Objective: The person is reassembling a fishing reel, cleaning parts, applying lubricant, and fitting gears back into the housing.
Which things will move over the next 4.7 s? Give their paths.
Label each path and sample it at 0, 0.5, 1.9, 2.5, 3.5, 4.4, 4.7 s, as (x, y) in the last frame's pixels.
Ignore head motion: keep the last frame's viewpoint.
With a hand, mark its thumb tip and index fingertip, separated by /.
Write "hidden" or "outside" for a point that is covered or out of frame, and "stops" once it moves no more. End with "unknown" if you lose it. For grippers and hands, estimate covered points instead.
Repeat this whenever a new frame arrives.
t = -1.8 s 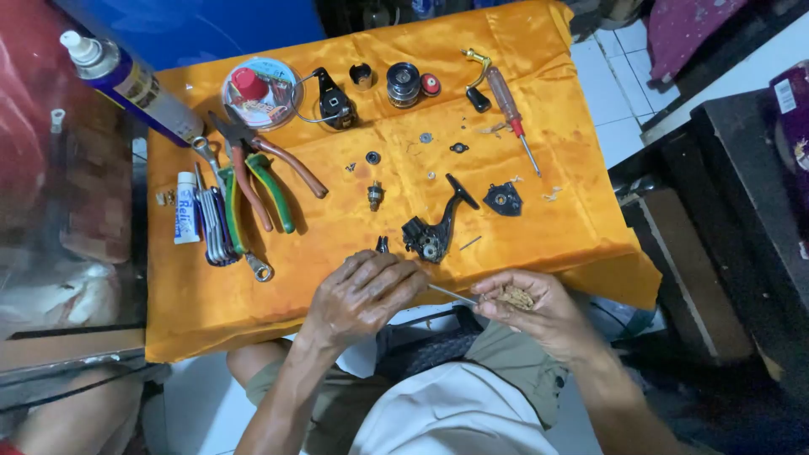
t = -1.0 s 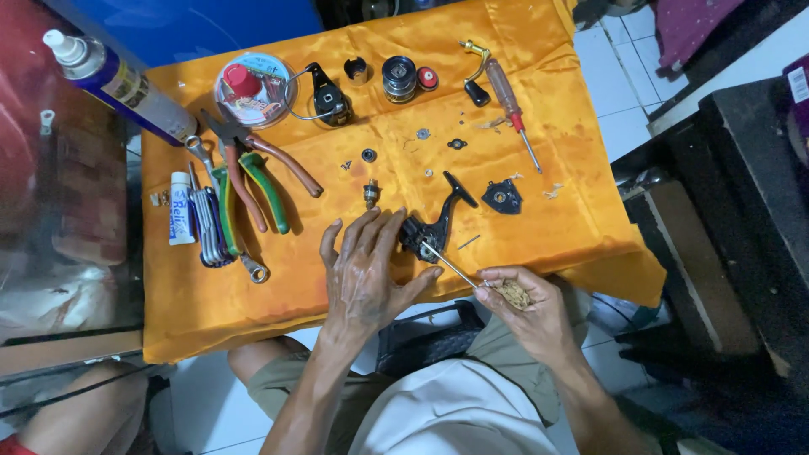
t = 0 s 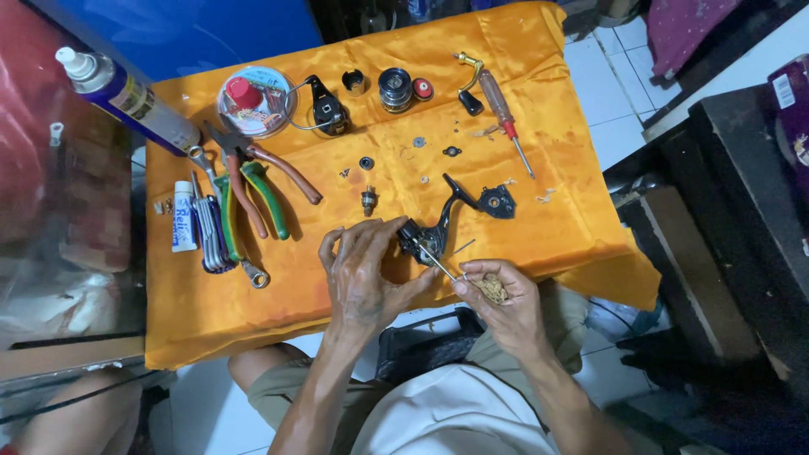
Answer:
black fishing reel body: (426, 239) (423, 235) (392, 234) (319, 248) (362, 256) (375, 253) (371, 253)
thin steel reel shaft: (440, 264) (432, 261) (422, 273) (444, 231) (381, 213) stops
crumpled tan cleaning rag: (489, 288) (481, 284) (488, 301) (503, 263) (438, 274) (410, 274) (441, 259)
left hand: (438, 274)/(406, 217) (431, 267)/(399, 217) (345, 244)/(352, 210) (248, 266)/(279, 219) (308, 271)/(331, 225) (335, 279)/(357, 227) (306, 276)/(342, 223)
right hand: (456, 285)/(464, 265) (448, 279)/(457, 259) (452, 299)/(465, 280) (469, 255)/(478, 237) (447, 275)/(422, 250) (390, 272)/(387, 262) (446, 260)/(442, 241)

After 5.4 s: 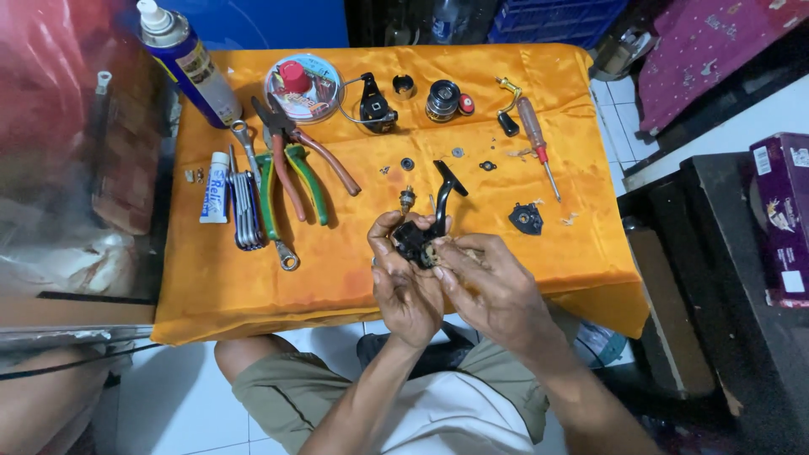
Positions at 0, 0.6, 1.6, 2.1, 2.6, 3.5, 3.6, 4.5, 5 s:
black fishing reel body: (418, 241) (420, 242) (410, 245) (415, 241) (407, 238) (414, 242) (412, 242) (407, 239) (401, 238)
crumpled tan cleaning rag: (458, 255) hidden hidden hidden (423, 238) (448, 259) (426, 239) (420, 246) (447, 253)
left hand: (371, 268)/(397, 216) (373, 271)/(397, 214) (373, 285)/(391, 218) (346, 260)/(387, 209) (347, 255)/(388, 209) (331, 252)/(389, 207) (336, 252)/(393, 208) (321, 248)/(386, 205) (340, 263)/(391, 209)
right hand: (438, 271)/(433, 249) (443, 275)/(423, 265) (435, 258)/(421, 249) (444, 266)/(432, 260) (426, 262)/(417, 246) (443, 263)/(430, 252) (431, 257)/(417, 246) (435, 255)/(420, 245) (423, 255)/(414, 243)

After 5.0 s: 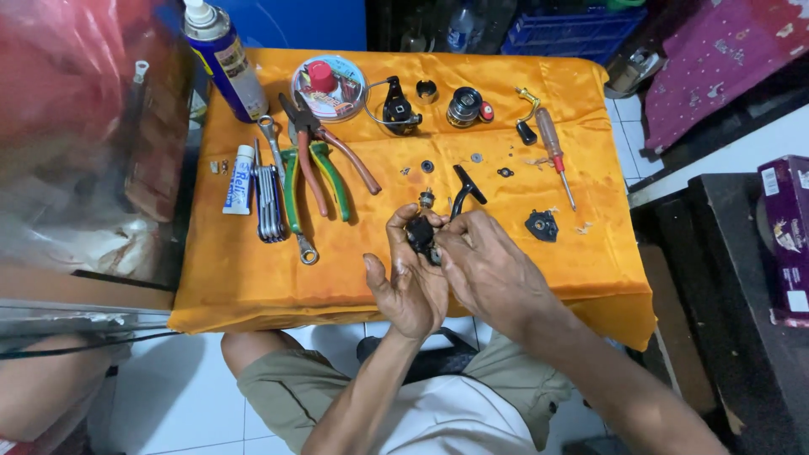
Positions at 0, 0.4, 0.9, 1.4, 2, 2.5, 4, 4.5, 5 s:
crumpled tan cleaning rag: (470, 252) (487, 259) (471, 267) (472, 281) (484, 270) (465, 262) (485, 296) (497, 271) (469, 256)
left hand: (363, 258)/(414, 208) (358, 248)/(414, 201) (340, 253)/(402, 201) (334, 278)/(394, 208) (333, 285)/(394, 209) (374, 336)/(413, 232) (341, 283)/(405, 209) (344, 283)/(407, 210) (356, 281)/(418, 213)
right hand: (446, 254)/(436, 241) (467, 259)/(463, 249) (502, 255)/(490, 243) (445, 281)/(452, 263) (456, 261)/(454, 252) (439, 256)/(440, 246) (462, 276)/(442, 260) (473, 263)/(472, 252) (467, 267)/(449, 247)

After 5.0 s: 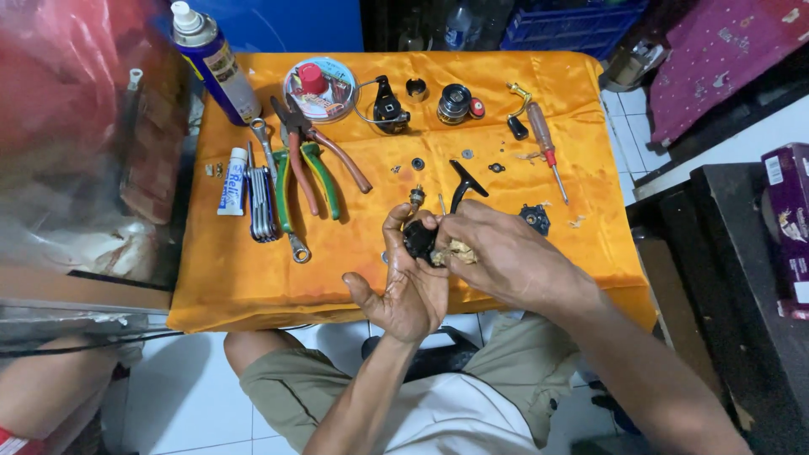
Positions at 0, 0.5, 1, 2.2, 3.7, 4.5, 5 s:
crumpled tan cleaning rag: (458, 252) (454, 252) (507, 228) (541, 268) (486, 268) (453, 278) (442, 252)
left hand: (345, 278)/(406, 210) (353, 271)/(410, 206) (330, 260)/(395, 197) (320, 265)/(379, 204) (364, 306)/(407, 218) (390, 340)/(398, 235) (371, 326)/(392, 225)
right hand: (455, 262)/(437, 242) (446, 259)/(448, 246) (471, 233)/(472, 222) (524, 271)/(506, 262) (491, 258)/(481, 250) (448, 273)/(439, 261) (453, 266)/(439, 254)

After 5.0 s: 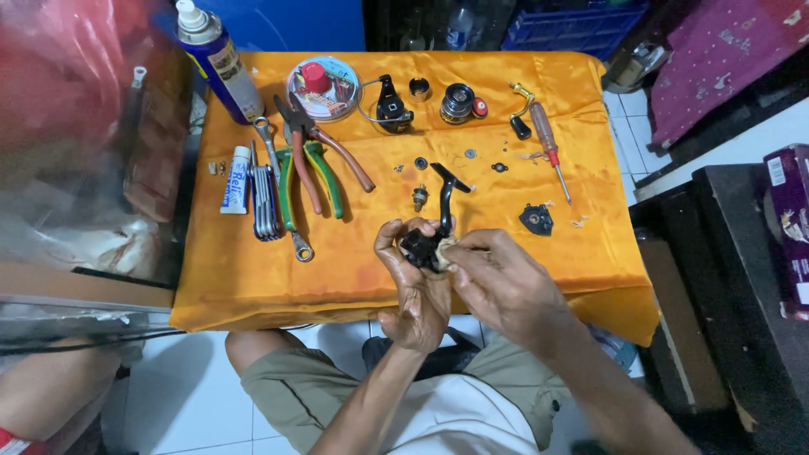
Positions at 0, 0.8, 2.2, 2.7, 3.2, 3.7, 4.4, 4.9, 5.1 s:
black fishing reel body: (423, 248) (421, 238) (429, 240) (432, 241) (440, 245) (451, 247) (455, 253) (451, 253) (447, 256)
crumpled tan cleaning rag: (446, 254) (478, 281) (474, 297) (510, 291) (497, 300) (489, 304) (504, 261) (544, 252) (530, 274)
left hand: (375, 328)/(395, 226) (338, 288)/(384, 211) (339, 278)/(400, 206) (334, 255)/(402, 205) (340, 246)/(419, 205) (361, 237)/(439, 205) (379, 263)/(445, 221) (365, 240)/(446, 212) (362, 242)/(445, 214)
right hand: (457, 268)/(442, 255) (491, 264)/(463, 265) (451, 276)/(438, 255) (472, 290)/(483, 278) (464, 291)/(462, 269) (459, 286)/(449, 273) (474, 252)/(470, 242) (507, 242)/(497, 238) (495, 274)/(483, 244)

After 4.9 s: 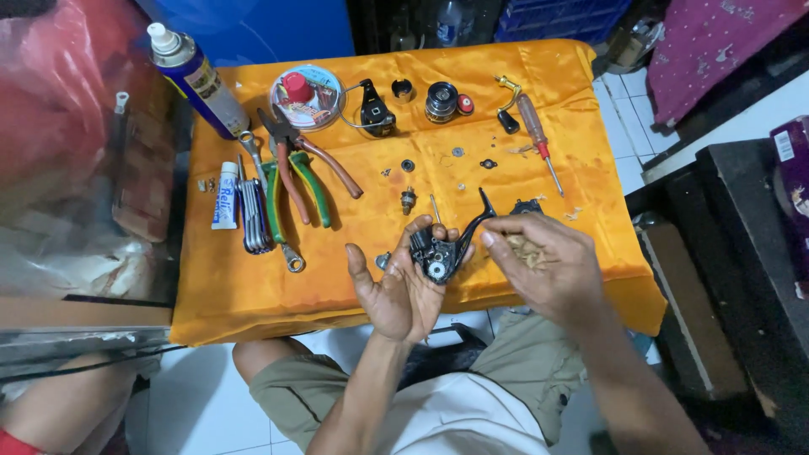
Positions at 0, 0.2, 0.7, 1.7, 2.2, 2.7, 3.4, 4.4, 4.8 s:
black fishing reel body: (436, 257) (432, 260) (420, 281) (379, 309) (381, 304) (384, 301) (387, 287) (381, 281) (389, 289)
crumpled tan cleaning rag: (526, 252) (515, 274) hidden hidden hidden hidden hidden (456, 347) (451, 336)
left hand: (348, 249)/(429, 215) (346, 251)/(429, 217) (344, 285)/(410, 237) (403, 332)/(362, 271) (406, 324)/(367, 270) (407, 320)/(368, 266) (409, 306)/(364, 244) (403, 303)/(347, 236) (406, 311)/(376, 247)
right hand: (489, 244)/(479, 240) (480, 276)/(466, 247) (440, 290)/(432, 264) (401, 314)/(393, 303) (406, 322)/(383, 309) (414, 327)/(389, 308) (428, 319)/(393, 290) (434, 313)/(430, 311) (435, 309)/(439, 314)

